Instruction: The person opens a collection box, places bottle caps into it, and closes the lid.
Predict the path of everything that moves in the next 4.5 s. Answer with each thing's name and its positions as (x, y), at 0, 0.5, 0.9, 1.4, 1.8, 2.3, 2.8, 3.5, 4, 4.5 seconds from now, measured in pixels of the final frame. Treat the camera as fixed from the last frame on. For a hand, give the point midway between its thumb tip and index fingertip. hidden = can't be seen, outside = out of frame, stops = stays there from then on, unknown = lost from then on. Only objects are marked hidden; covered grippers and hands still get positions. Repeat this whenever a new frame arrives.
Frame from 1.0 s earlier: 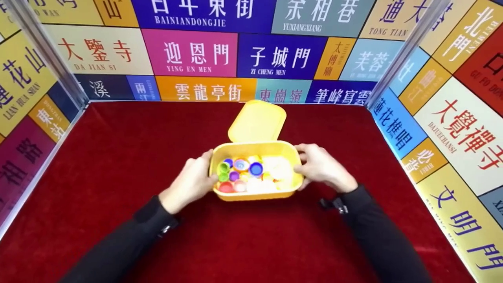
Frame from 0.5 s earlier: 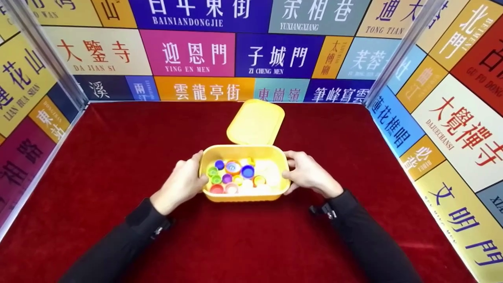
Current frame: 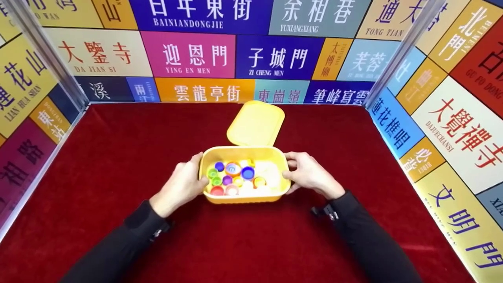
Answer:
left hand: (208, 161) (208, 161) (208, 160) (208, 160) (208, 160) (208, 161) (208, 161) (208, 158) (216, 144) (229, 137)
right hand: (284, 164) (284, 162) (284, 150) (285, 136) (282, 128) (272, 132) (279, 133) (280, 130) (283, 129) (279, 143)

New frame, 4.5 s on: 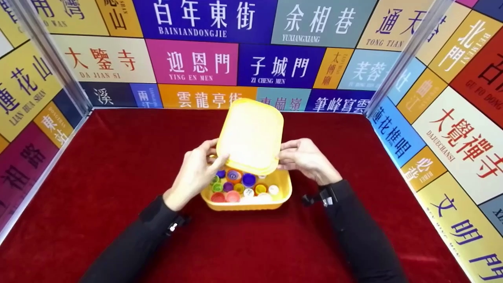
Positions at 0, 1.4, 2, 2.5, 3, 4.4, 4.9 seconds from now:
yellow plastic lid: (250, 137) (260, 149) (253, 162) (247, 173) (246, 177) stops
left hand: (230, 144) (229, 158) (216, 150) (211, 157) (210, 162) (240, 166) (240, 165)
right hand: (281, 150) (305, 137) (294, 151) (287, 160) (285, 162) (264, 165) (264, 164)

